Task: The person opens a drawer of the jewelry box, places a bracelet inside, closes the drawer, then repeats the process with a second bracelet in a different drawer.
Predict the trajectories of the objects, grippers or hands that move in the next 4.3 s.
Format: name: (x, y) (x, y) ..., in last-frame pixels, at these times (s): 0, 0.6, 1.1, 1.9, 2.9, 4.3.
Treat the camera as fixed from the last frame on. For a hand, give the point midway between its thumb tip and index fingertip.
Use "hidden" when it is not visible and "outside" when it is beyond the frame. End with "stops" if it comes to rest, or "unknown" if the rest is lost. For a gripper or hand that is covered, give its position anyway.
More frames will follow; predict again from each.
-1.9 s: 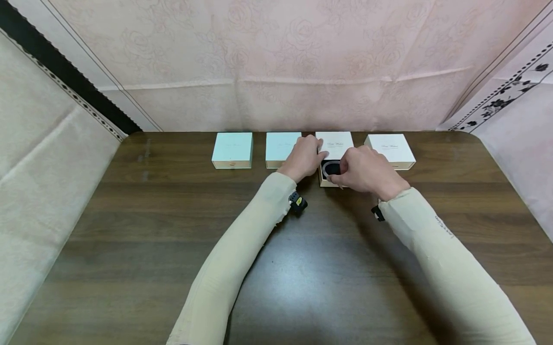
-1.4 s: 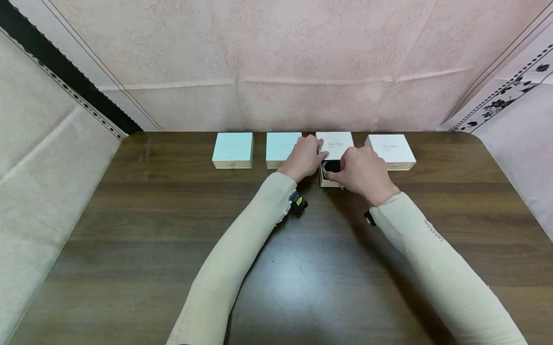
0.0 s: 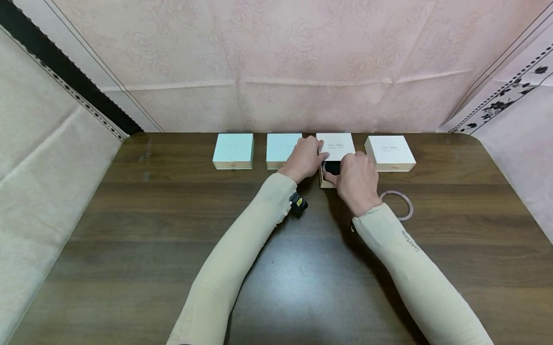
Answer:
right hand: (333, 174) (341, 166) (344, 175) (341, 193) (344, 189) (343, 185)

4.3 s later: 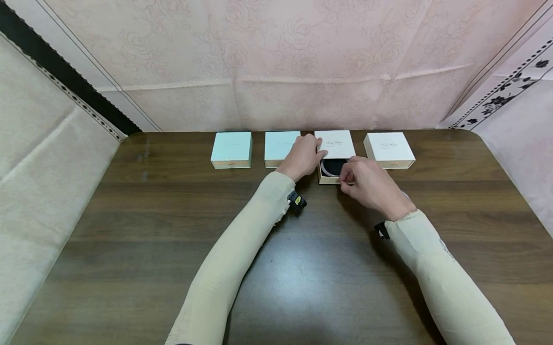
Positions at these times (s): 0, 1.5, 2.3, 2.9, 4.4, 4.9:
right hand: (342, 184) (342, 181) (342, 177) (341, 174) (339, 167) (338, 165)

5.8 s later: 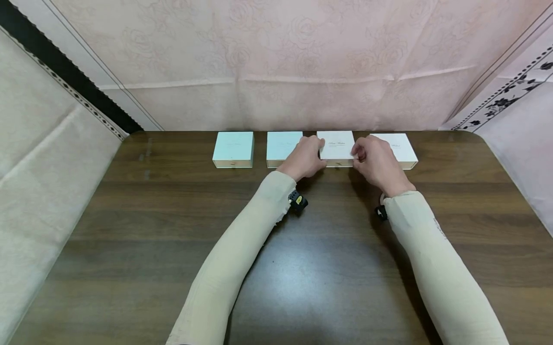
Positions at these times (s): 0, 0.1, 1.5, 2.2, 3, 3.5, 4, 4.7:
left hand: (321, 160) (321, 160) (363, 138) (384, 155) (379, 162) stops
right hand: (354, 158) (354, 158) (389, 159) (399, 166) stops

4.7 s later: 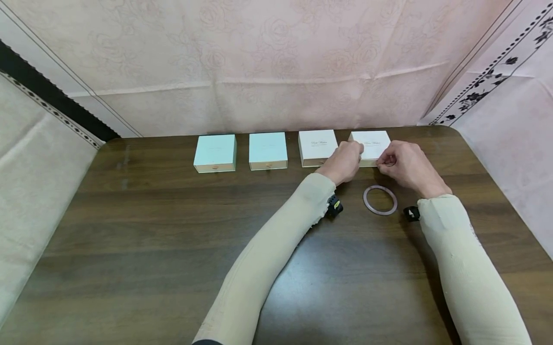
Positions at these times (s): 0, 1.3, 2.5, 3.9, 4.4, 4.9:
right hand: (379, 165) (381, 168) (380, 170) (381, 174) stops

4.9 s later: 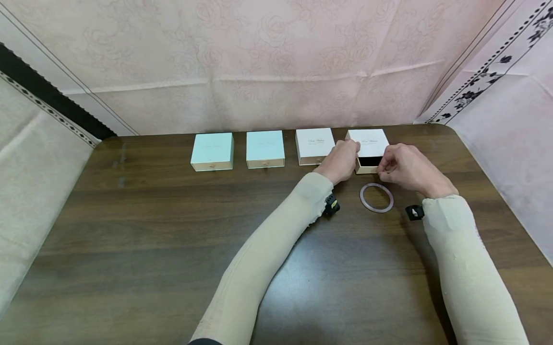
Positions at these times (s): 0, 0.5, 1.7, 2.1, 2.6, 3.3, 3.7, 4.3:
right hand: (379, 175) (380, 176) (382, 179) (383, 181) (383, 183) (383, 185) stops

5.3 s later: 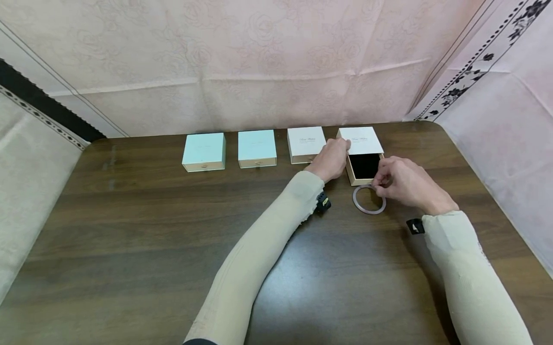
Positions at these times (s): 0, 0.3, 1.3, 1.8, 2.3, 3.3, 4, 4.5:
pale lilac bangle bracelet: (370, 199) (370, 199) (370, 199) (370, 202) (370, 202) (373, 205) (378, 203) (382, 200)
right hand: (376, 189) (376, 190) (376, 192) (369, 208) (371, 217) (374, 220) (379, 218) (383, 214)

